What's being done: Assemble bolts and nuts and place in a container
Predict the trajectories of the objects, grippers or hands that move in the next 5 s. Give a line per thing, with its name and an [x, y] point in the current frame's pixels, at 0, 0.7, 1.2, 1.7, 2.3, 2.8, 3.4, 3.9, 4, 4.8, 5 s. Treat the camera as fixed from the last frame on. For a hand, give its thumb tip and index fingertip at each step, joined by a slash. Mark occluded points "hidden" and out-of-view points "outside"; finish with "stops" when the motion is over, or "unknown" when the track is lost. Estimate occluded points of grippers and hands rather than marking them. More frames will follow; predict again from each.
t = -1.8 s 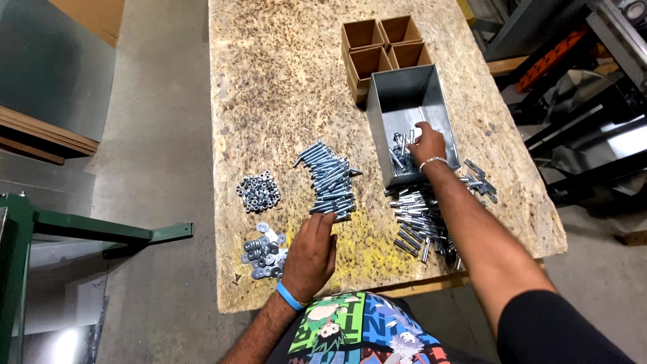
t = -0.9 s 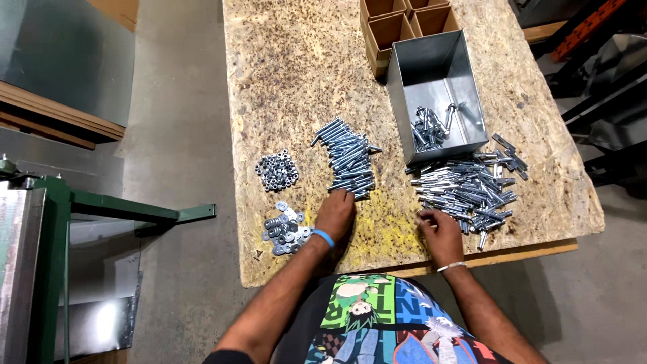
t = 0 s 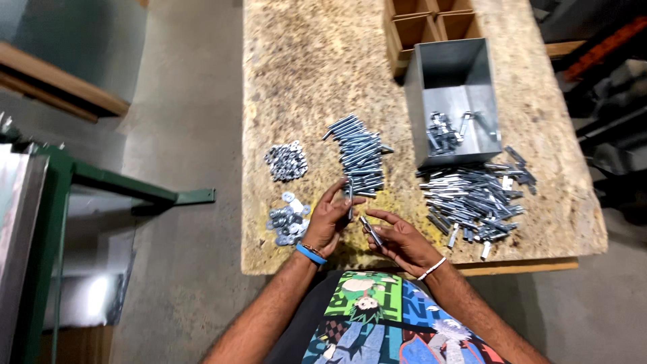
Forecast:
metal sleeve: [371, 232] [353, 223] [355, 236] [369, 237] [360, 238] [357, 237] [359, 237] [366, 232] [365, 232] hidden hidden
threaded steel bolt: [350, 199] [329, 204] [348, 220] [364, 227] [360, 232] [357, 231] [358, 231] [365, 225] [364, 225] hidden hidden
hex nut: hidden hidden hidden hidden hidden hidden hidden [283, 186] [314, 195] [361, 224] [361, 224]
left hand: [351, 201]/[347, 179] [335, 206]/[320, 182] [348, 215]/[347, 208] [293, 202]/[286, 197] [290, 196]/[285, 196] [352, 226]/[350, 225] [277, 186]/[276, 178] [286, 191]/[281, 187] [310, 201]/[312, 194] [361, 226]/[361, 224] [361, 228]/[362, 225]
right hand: [376, 229]/[370, 214] [347, 230]/[340, 226] [351, 225]/[343, 228] [366, 227]/[358, 218] [362, 227]/[360, 225] [359, 220]/[359, 222] [361, 224]/[358, 224] [369, 222]/[365, 222] [369, 221]/[366, 221] [364, 219]/[362, 219] [364, 218]/[362, 219]

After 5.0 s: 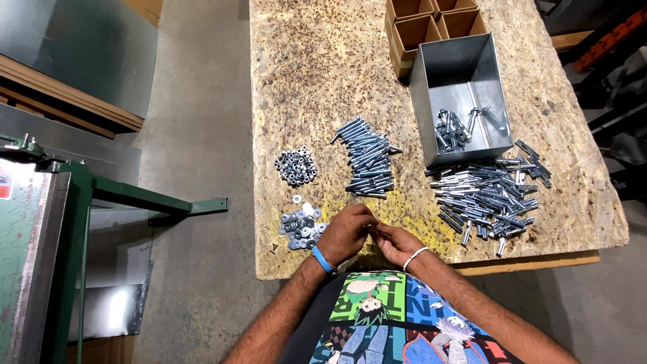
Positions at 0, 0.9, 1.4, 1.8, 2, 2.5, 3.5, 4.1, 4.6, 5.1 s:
flat steel washer: [373, 227] [373, 224] hidden hidden hidden [469, 109] hidden hidden hidden hidden
hex nut: [371, 224] [371, 222] hidden hidden hidden [469, 107] hidden hidden hidden hidden
metal sleeve: hidden hidden hidden hidden hidden hidden [439, 221] [429, 221] [401, 219] [378, 233]
threaded steel bolt: hidden hidden hidden hidden hidden hidden hidden [381, 197] [367, 194] [361, 207]
left hand: [372, 228]/[373, 225] [379, 224]/[370, 215] [373, 223]/[373, 222] [371, 223]/[377, 220] [368, 219]/[378, 217] [360, 225]/[366, 200] [370, 209]/[378, 200] [385, 209]/[382, 209] [373, 195]/[371, 188] [345, 194]/[345, 190]
right hand: [374, 219]/[373, 220] [376, 224]/[376, 220] [379, 218]/[377, 218] [376, 216]/[378, 215] [378, 208]/[380, 208] [462, 117]/[469, 96] [440, 229]/[442, 220] [420, 226]/[424, 219] [397, 223]/[397, 213] [377, 231]/[370, 220]

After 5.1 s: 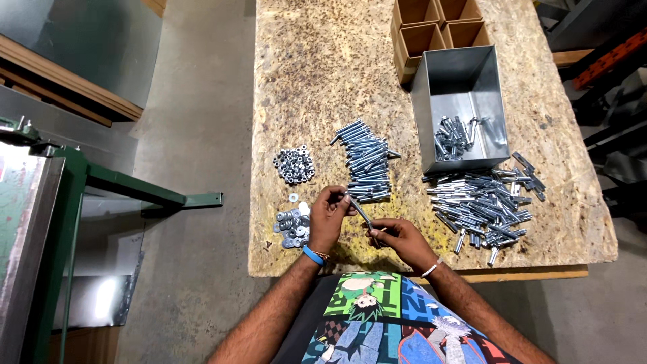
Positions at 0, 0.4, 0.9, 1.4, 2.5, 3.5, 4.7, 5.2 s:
threaded steel bolt: [359, 209] [368, 225] [373, 228] [371, 222] [368, 226] [371, 223] hidden hidden
flat steel washer: [293, 197] [293, 197] [295, 197] [343, 206] [368, 225] [371, 224] hidden hidden
hex nut: hidden hidden hidden hidden [285, 175] [369, 222] hidden hidden
left hand: [345, 195]/[345, 191] [360, 224]/[362, 223] [300, 200]/[290, 197] [341, 203]/[340, 202] [293, 188]/[290, 177] [370, 227]/[368, 221] [369, 225]/[370, 224] [369, 228]/[375, 223]
right hand: [374, 234]/[368, 223] [368, 231]/[363, 217] [376, 222]/[372, 219] [373, 220]/[370, 220] stops

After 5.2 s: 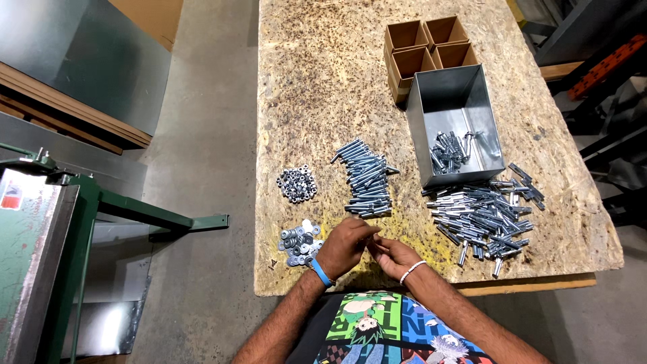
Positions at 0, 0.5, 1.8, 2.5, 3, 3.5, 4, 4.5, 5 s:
hex nut: hidden [368, 234] [461, 132] hidden hidden hidden hidden hidden hidden
metal sleeve: hidden hidden hidden [450, 228] [442, 230] [415, 235] [380, 249] stops
threaded steel bolt: hidden hidden hidden hidden hidden [381, 195] [370, 226] [372, 235] [373, 242]
left hand: [370, 238]/[376, 234] [372, 240]/[371, 231] [353, 233]/[366, 212] [355, 231]/[356, 218] [392, 213]/[388, 211] [387, 202]/[387, 194] [362, 211]/[357, 205] [359, 236]/[360, 230] [311, 223]/[299, 223]
right hand: [373, 235]/[372, 234] [374, 235]/[372, 233] [436, 142]/[458, 127] [445, 235]/[451, 226] [439, 237]/[442, 232] [413, 235]/[416, 224] [378, 252]/[376, 239] [372, 242]/[369, 230] [375, 239]/[372, 237]

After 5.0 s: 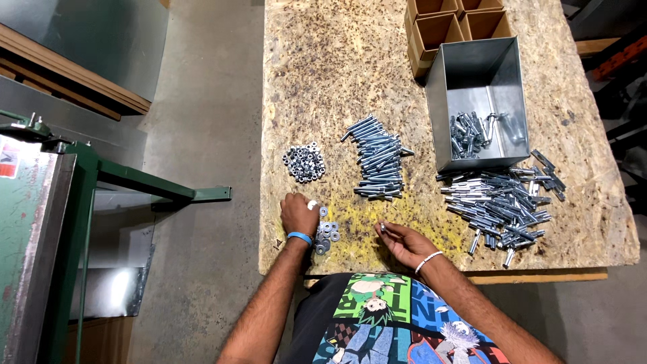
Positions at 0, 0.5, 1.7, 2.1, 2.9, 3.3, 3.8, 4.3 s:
flat steel washer: [311, 204] [373, 223] [376, 222] [376, 223] [375, 222] hidden hidden hidden
hex nut: hidden hidden [304, 189] [373, 221] [375, 221] hidden hidden hidden
left hand: [318, 204]/[305, 204] [375, 221]/[373, 214] [308, 191]/[307, 185] [372, 222]/[374, 216] [377, 226]/[368, 226] [375, 226]/[372, 230] [373, 226]/[383, 223] [377, 225]/[371, 221]

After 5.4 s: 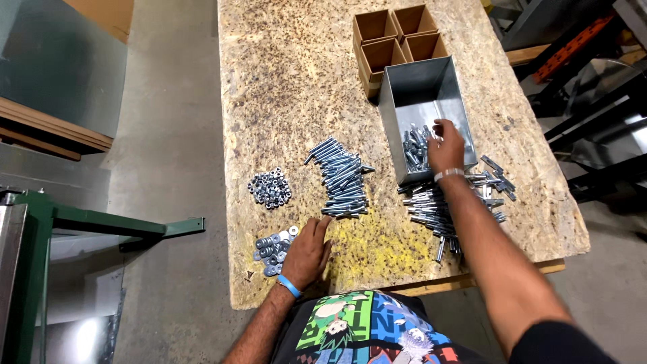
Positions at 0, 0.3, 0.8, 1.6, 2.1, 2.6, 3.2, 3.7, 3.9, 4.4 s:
metal sleeve: hidden hidden [422, 216] [391, 216] [385, 222] [359, 234] [353, 253] [347, 259] stops
threaded steel bolt: hidden hidden hidden hidden hidden [338, 219] [352, 239] [344, 253] stops
flat steel washer: hidden [294, 229] [294, 229] [294, 229] [294, 229] [294, 229] [294, 229] [293, 228] [291, 225] [342, 251]
left hand: [330, 242]/[331, 218] [331, 240]/[332, 218] [337, 222]/[336, 213] [343, 216]/[341, 211] [344, 209]/[343, 205] [328, 205]/[321, 202] [349, 238]/[346, 231] [299, 232]/[288, 227] [297, 229]/[289, 227] [342, 250]/[342, 245]
right hand: [428, 141]/[436, 124] [425, 198]/[426, 194] [420, 220]/[421, 213] [388, 218]/[395, 207] [381, 222]/[386, 212] [359, 239]/[356, 227] [351, 245]/[349, 229] [348, 252]/[342, 247] [344, 253]/[338, 248] [346, 247]/[343, 243]

